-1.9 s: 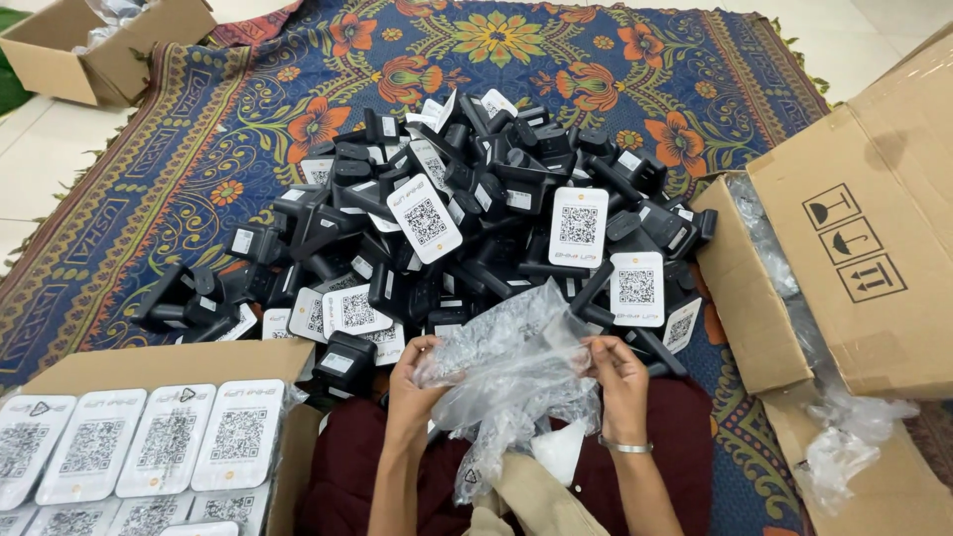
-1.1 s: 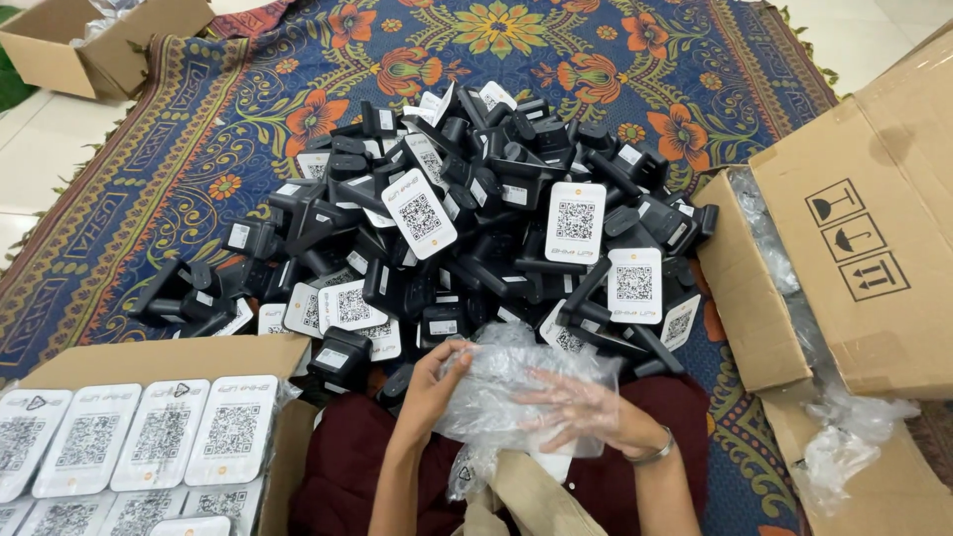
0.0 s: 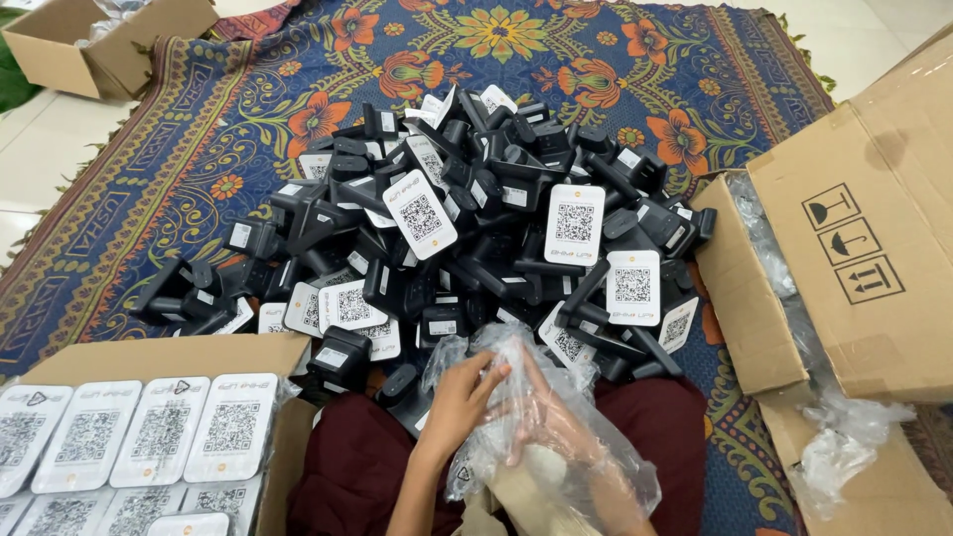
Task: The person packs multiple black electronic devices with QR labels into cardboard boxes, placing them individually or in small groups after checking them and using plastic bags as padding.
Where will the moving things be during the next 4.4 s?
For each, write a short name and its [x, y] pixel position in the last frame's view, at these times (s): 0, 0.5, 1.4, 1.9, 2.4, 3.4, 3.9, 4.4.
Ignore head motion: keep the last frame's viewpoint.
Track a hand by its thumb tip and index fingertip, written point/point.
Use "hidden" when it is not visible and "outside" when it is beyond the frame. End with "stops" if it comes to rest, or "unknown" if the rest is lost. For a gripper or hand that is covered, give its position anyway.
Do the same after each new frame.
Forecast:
clear plastic bag: [551, 432] [552, 430] [497, 369] [478, 365] [355, 394] [371, 356] [440, 353] [462, 362]
black device with QR label: [407, 398] [407, 398] [407, 398] [407, 398] [407, 398] [423, 389] [545, 351] [523, 373]
left hand: [505, 369]/[497, 368] [505, 364]/[495, 394] [427, 334]/[401, 324] [513, 397]/[515, 377] [324, 389]/[331, 367] [365, 395]/[355, 349] [433, 372]/[436, 331] [460, 369]/[471, 328]
right hand: [513, 412]/[520, 345] [509, 409]/[513, 342] [548, 400]/[561, 327] [523, 422]/[530, 335] [485, 361]/[479, 353] [452, 371]/[460, 367] [601, 333]/[565, 331] [572, 345]/[545, 351]

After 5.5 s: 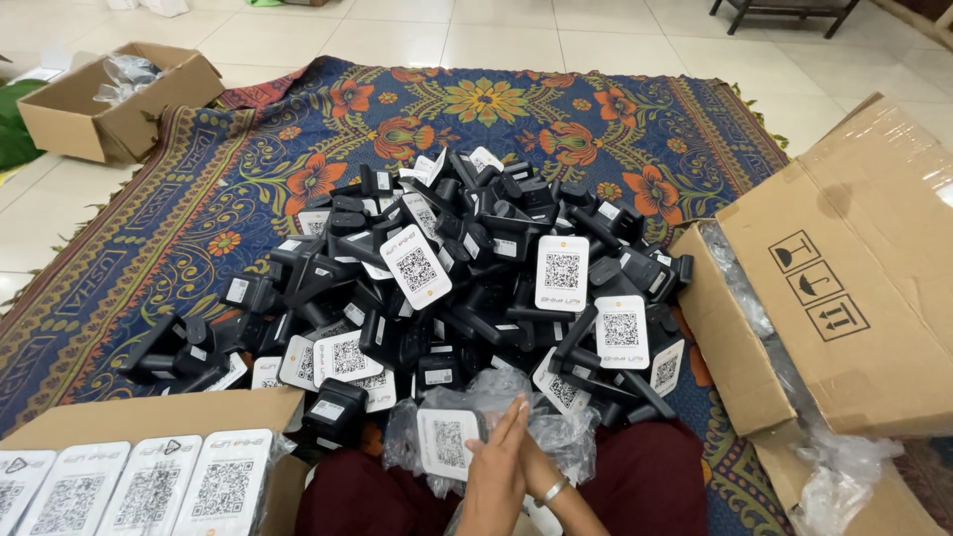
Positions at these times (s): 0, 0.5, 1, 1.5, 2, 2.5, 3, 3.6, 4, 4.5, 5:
clear plastic bag: [439, 439] [435, 447] [448, 438] [444, 432] [439, 451] [441, 465] [431, 458] [195, 490] outside outside outside
black device with QR label: [450, 442] [458, 453] [449, 449] [443, 440] [438, 457] [440, 470] [430, 459] [190, 489] outside outside outside
left hand: [507, 459]/[525, 406] [447, 450]/[448, 406] [411, 399]/[425, 387] [393, 377]/[393, 352] [439, 408]/[436, 408] [450, 455]/[440, 430] [433, 442]/[415, 429] [239, 410]/[207, 399] [153, 532]/[116, 533] outside [184, 500]/[161, 494]
right hand: [483, 441]/[490, 422] [472, 451]/[468, 446] [511, 440]/[487, 435] [490, 406]/[514, 368] [455, 435]/[459, 420] [445, 438]/[457, 428] [447, 415]/[447, 406] [239, 526]/[230, 434] outside outside [276, 523]/[259, 514]

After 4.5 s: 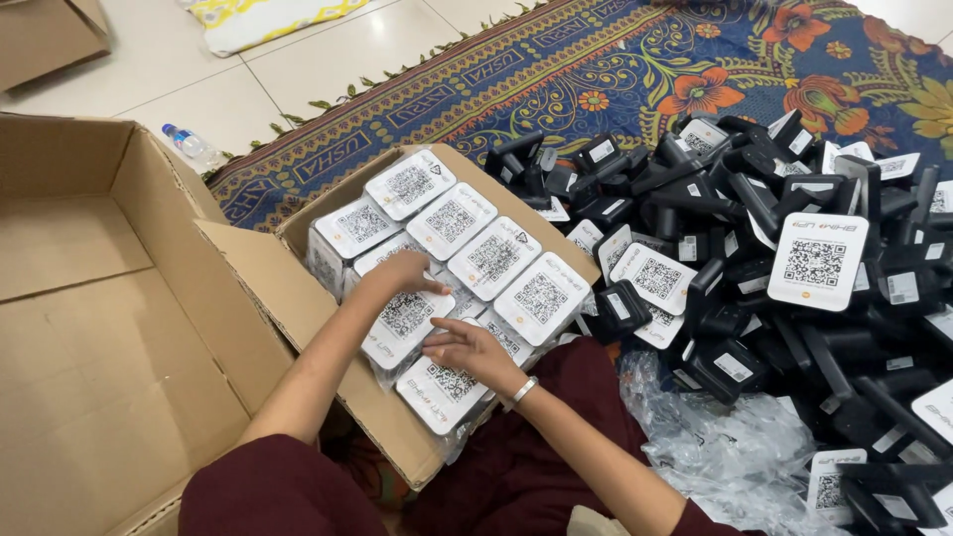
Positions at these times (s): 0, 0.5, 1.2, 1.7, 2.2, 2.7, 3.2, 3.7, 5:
clear plastic bag: [399, 320] [401, 294] [401, 294] hidden hidden hidden hidden hidden hidden
black device with QR label: [402, 317] [400, 293] [400, 293] hidden hidden hidden hidden hidden hidden
clear plastic bag: hidden hidden [633, 389] [750, 415] [749, 431] [748, 443] [765, 442] [769, 447] [774, 455]
left hand: [446, 297]/[419, 277] [489, 283]/[480, 267] [619, 385]/[620, 366] [735, 385]/[736, 373] [737, 367]/[736, 389] [737, 369]/[736, 379] [722, 360]/[715, 360] [708, 356]/[705, 353] [735, 376]/[736, 381]
right hand: [434, 354]/[432, 318] [549, 362]/[537, 343] [733, 480]/[735, 462] [774, 436]/[792, 417] [818, 460]/[783, 439] [824, 465]/[797, 443] [864, 493]/[853, 485] [896, 504]/[877, 512] [913, 513]/[895, 507]

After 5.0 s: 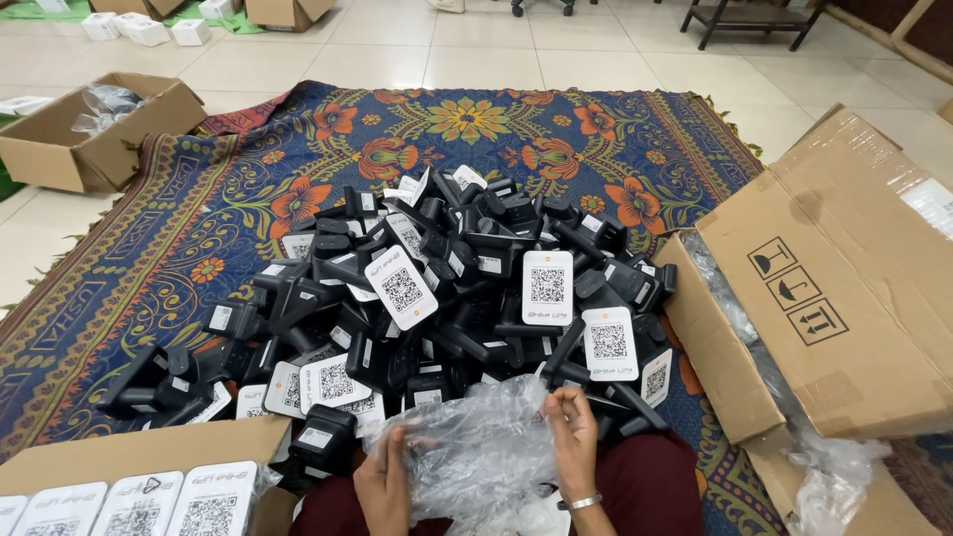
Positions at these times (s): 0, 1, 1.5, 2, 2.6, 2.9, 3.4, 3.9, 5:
clear plastic bag: [469, 450] [471, 450] [472, 451] [390, 370] [461, 420] [469, 413] [483, 401] [473, 410] [485, 441]
left hand: [396, 429]/[411, 422] [405, 436]/[415, 428] [394, 435]/[410, 429] [358, 439]/[383, 422] [400, 444]/[425, 430] [424, 440]/[436, 432] [480, 449]/[437, 419] [476, 459]/[475, 440] [448, 439]/[468, 420]
right hand: [552, 400]/[549, 402] [554, 395]/[533, 400] [547, 400]/[531, 405] [518, 414]/[493, 409] [471, 514]/[465, 447] [462, 481]/[467, 433] [501, 427]/[496, 415] [490, 440]/[486, 440] [520, 425]/[533, 428]

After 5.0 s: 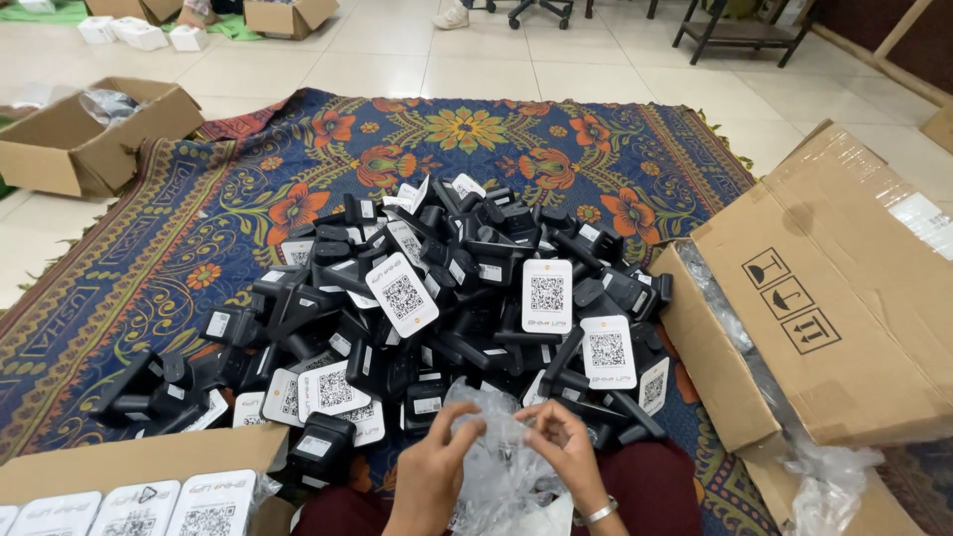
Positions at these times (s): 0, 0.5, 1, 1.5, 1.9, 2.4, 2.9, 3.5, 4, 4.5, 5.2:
clear plastic bag: [491, 447] [459, 446] [359, 466] [363, 474] [357, 470] [400, 414] [431, 443] [466, 475] [452, 439] [487, 413] [457, 443]
black device with QR label: [424, 402] [424, 402] [424, 402] [424, 402] [424, 433] [455, 426] [418, 491] [506, 420] [548, 390] [518, 452] [494, 442]
left hand: [455, 444]/[475, 425] [392, 457]/[413, 402] [327, 489]/[321, 435] [331, 492]/[321, 452] [331, 484]/[319, 441] [398, 419]/[384, 400] unknown
right hand: [525, 431]/[538, 434] [484, 403]/[481, 388] [474, 535]/[464, 494] [432, 437]/[422, 378] [435, 470]/[423, 405] [487, 435]/[504, 383] [433, 533]/[422, 440] [505, 444]/[516, 420] [560, 423]/[573, 389] [564, 407]/[536, 412] [534, 412]/[523, 411]

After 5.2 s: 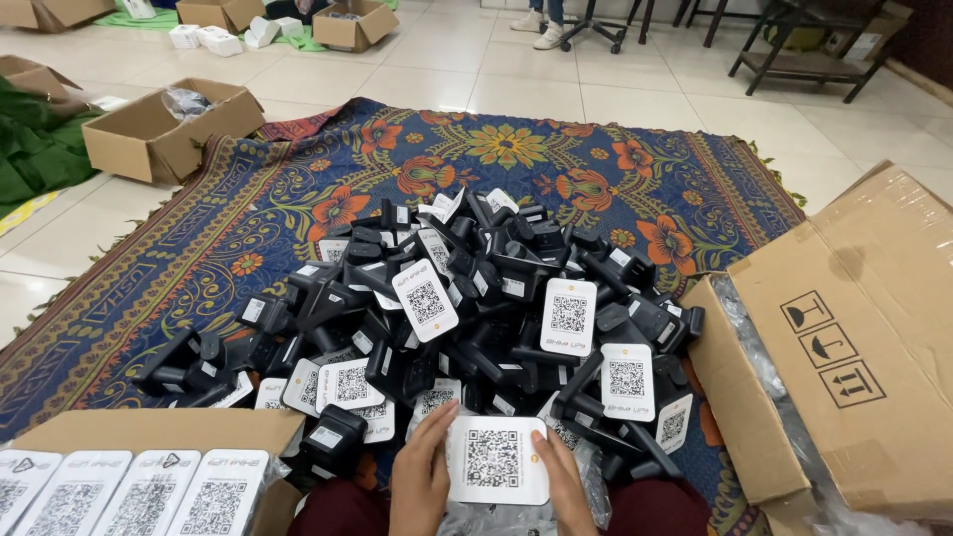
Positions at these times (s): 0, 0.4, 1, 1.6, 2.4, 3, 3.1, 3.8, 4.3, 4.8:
clear plastic bag: [459, 454] [443, 449] [472, 482] [450, 478] [470, 473] [463, 482] [458, 486] [454, 498] [409, 474] [301, 467]
black device with QR label: [496, 459] [449, 451] [468, 486] [450, 481] [464, 485] [458, 494] [453, 498] [453, 499] [411, 470] [302, 462]
left hand: [442, 439]/[456, 404] [493, 475]/[513, 436] [457, 463]/[464, 431] [411, 457]/[416, 434] [446, 460]/[422, 428] [457, 452]/[454, 433] [452, 454]/[450, 431] [460, 490]/[465, 464] [430, 434]/[423, 403] [294, 425]/[283, 412]
right hand: [541, 433]/[531, 430] [498, 465]/[502, 438] [477, 482]/[476, 462] [471, 510]/[479, 502] [465, 496]/[518, 435] [464, 457]/[467, 451] [461, 460]/[464, 453] [477, 472]/[472, 460] [430, 448]/[436, 423] [334, 429]/[330, 424]

